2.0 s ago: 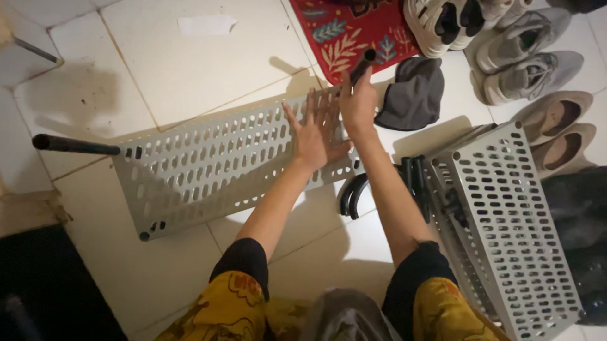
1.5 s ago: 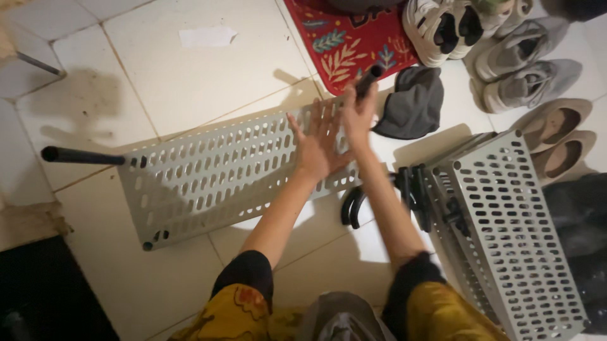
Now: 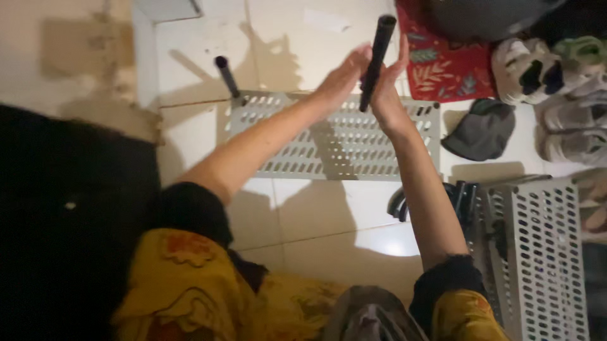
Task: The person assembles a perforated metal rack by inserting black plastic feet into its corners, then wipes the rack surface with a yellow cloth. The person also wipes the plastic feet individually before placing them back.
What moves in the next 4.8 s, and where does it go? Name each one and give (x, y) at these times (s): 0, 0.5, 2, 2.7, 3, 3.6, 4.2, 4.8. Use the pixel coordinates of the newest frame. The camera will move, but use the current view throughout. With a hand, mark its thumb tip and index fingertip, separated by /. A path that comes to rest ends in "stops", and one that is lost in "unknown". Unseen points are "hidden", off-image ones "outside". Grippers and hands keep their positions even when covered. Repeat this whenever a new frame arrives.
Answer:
gray perforated rack shelf: (332, 136) (332, 136) (327, 113) (329, 120) (332, 122) (312, 121) (317, 114) (321, 112)
straight black tube: (377, 63) (275, 54) (274, 110) (274, 110) (275, 121) (451, 182) hidden hidden
straight black tube: (229, 78) (229, 78) (189, 41) (241, 44) (265, 93) (449, 165) hidden hidden
left hand: (362, 57)/(368, 50) (226, 36)/outside (234, 91)/(225, 65) (233, 98)/(231, 71) (241, 99)/(230, 72) (373, 115)/(382, 95) (445, 150)/(455, 141) (382, 164)/(415, 129)
right hand: (392, 66)/(400, 40) (275, 63)/(276, 51) (193, 48)/(211, 52) (252, 49)/(263, 29) (265, 107)/(281, 100) (438, 173)/(447, 168) (449, 188)/(452, 186) (450, 177)/(465, 171)

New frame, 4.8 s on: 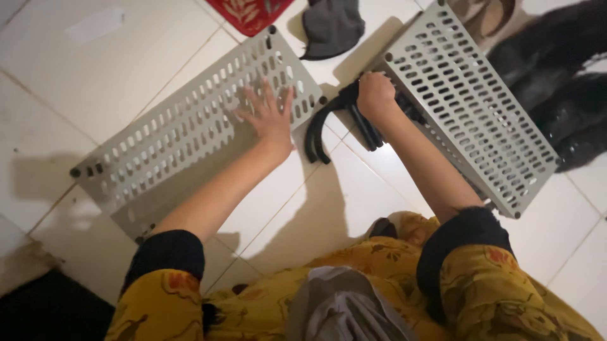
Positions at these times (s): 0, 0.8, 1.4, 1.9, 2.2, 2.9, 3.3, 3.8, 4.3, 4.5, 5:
gray perforated rack shelf: (201, 135) (173, 134) (162, 139) (167, 137) (178, 141) (181, 142) (181, 143) (175, 144) (149, 151) (149, 152) (161, 140)
black plastic foot: hidden (293, 46) (288, 62) (290, 51) (298, 51) (315, 51) (323, 51) (326, 81) stops
black plastic foot: hidden (274, 86) (274, 86) (274, 86) (274, 86) (274, 86) (274, 86) (280, 83) (275, 89) (277, 95) (291, 102)
left hand: (287, 140)/(288, 88) (201, 99)/(200, 78) (254, 64)/(245, 34) (250, 62)/(260, 45) (256, 60)/(258, 44) (256, 58)/(264, 43) (250, 59)/(257, 39) (247, 57)/(254, 36) (226, 55)/(226, 47) (220, 50)/(213, 33) (279, 118)/(270, 78)
right hand: (358, 98)/(367, 82) (289, 34)/(293, 49) (285, 47)/(286, 62) (286, 61)/(300, 68) (290, 45)/(302, 35) (305, 53)/(304, 37) (317, 61)/(326, 47) (287, 75)/(293, 66) (281, 80)/(283, 92) (277, 83)/(281, 97) (287, 94)/(292, 102)

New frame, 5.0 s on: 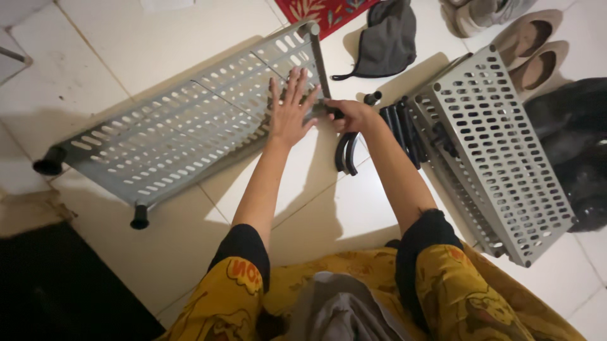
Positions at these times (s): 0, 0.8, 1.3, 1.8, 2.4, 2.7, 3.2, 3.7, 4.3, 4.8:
gray perforated rack shelf: (197, 118) (195, 122) (196, 124) (192, 126) (195, 128) (197, 128) (201, 129) (208, 130) (211, 131) (211, 134)
black plastic foot: (336, 112) hidden hidden (332, 116) (334, 116) (335, 116) (334, 109) (332, 102) (331, 82) (333, 73)
left hand: (315, 122)/(318, 83) (315, 122)/(321, 96) (315, 121)/(322, 96) (310, 116)/(321, 96) (313, 120)/(319, 99) (306, 119)/(321, 99) (308, 120)/(320, 100) (314, 124)/(320, 102) stops
right hand: (326, 101)/(328, 110) (333, 119)/(339, 112) (333, 121)/(340, 108) (327, 104)/(331, 121) (324, 114)/(330, 110) (322, 103)/(337, 122) (332, 114)/(334, 99) (321, 104)/(335, 114) (335, 111)/(329, 99) (331, 108)/(334, 104)

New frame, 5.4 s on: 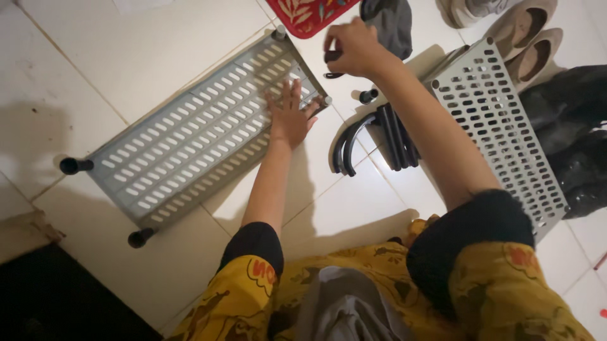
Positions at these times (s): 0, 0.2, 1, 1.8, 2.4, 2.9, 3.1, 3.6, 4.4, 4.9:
gray perforated rack shelf: (209, 134) (210, 133) (218, 115) (205, 78) (221, 72) (199, 59) (196, 58) (249, 48) (254, 52) (241, 58)
black plastic foot: (333, 57) (349, 68) (359, 89) (354, 96) stops
black plastic foot: (140, 238) (140, 238) (140, 238) (140, 238) (140, 238) (284, 119) (280, 119) (288, 113) (298, 107) (310, 118)
left hand: (316, 119)/(317, 100) (318, 117)/(319, 96) (294, 114)/(301, 103) (297, 10)/outside (188, 91)/(184, 87) (167, 76)/(163, 73) (164, 76)/(159, 72) (215, 64)/(210, 56) (218, 71)/(211, 63) (202, 66)/(192, 56)
right hand: (334, 67)/(332, 51) (345, 76)/(350, 60) (344, 87)/(357, 80) (253, 108)/(257, 88) (279, 47)/(269, 46) (287, 89)/(289, 109) (276, 98)/(285, 106) (286, 115)/(300, 115) (297, 111)/(311, 107) (310, 93)/(297, 114)

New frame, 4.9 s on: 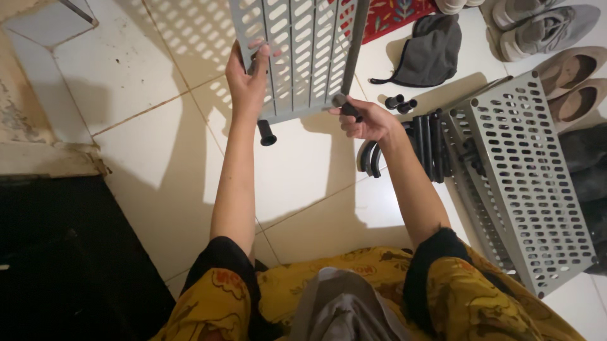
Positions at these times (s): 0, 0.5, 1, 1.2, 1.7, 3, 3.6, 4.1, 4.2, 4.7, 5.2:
gray perforated rack shelf: (299, 47) (296, 45) (277, 48) (276, 48) (293, 45) (301, 38) (299, 49) (305, 48) (307, 46) (292, 40) (270, 37)
black plastic foot: (352, 112) (341, 121) (382, 93) stops
black plastic foot: (267, 133) (267, 133) (267, 133) (267, 133) (293, 128) (304, 115) (308, 131) (304, 133) (300, 131) (311, 121) (375, 109)
left hand: (264, 48)/(256, 38) (268, 53)/(264, 50) (246, 55)/(241, 51) (245, 55)/(240, 51) (260, 52)/(255, 47) (280, 54)/(276, 47) (273, 54)/(267, 49) (281, 58)/(277, 52) (283, 59)/(278, 52) (271, 46)/(268, 39) (241, 59)/(247, 41)
right hand: (349, 95)/(333, 113) (336, 130)/(340, 117) (377, 98)/(381, 88) (373, 96)/(379, 78) (287, 112)/(285, 125) (306, 134)/(303, 119) (312, 144)/(304, 136) (299, 126)/(298, 142) (298, 135)/(299, 141) (319, 128)/(310, 118) (372, 114)/(376, 101)

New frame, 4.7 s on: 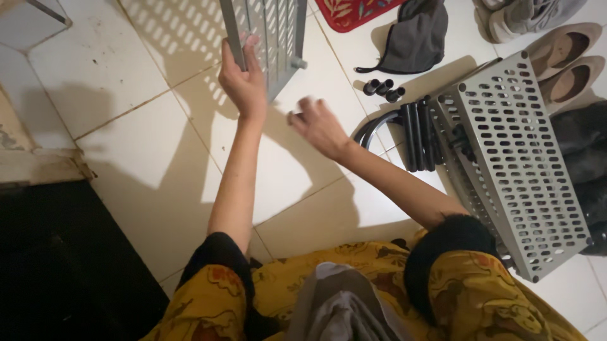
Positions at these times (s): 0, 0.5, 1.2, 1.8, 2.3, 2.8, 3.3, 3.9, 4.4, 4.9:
gray perforated rack shelf: (267, 36) (247, 33) (251, 59) (242, 81) (231, 98) stops
black plastic foot: (296, 117) (362, 103) (355, 108) stops
yellow and gray cloth: (415, 40) (415, 40) (413, 31) (360, 47) (239, 84) (194, 45) (251, 114) (240, 90) (244, 87) (210, 96)
left hand: (249, 43)/(246, 35) (219, 57)/(224, 39) (213, 102)/(216, 93) (228, 140)/(229, 122) (262, 146)/(219, 89) (138, 29)/(127, 7) (234, 142)/(238, 141) (260, 102)/(243, 75) (264, 106)/(244, 82) (206, 80)/(224, 93)
right hand: (305, 124)/(296, 114) (361, 107)/(363, 94) (380, 60)/(410, 30) unknown

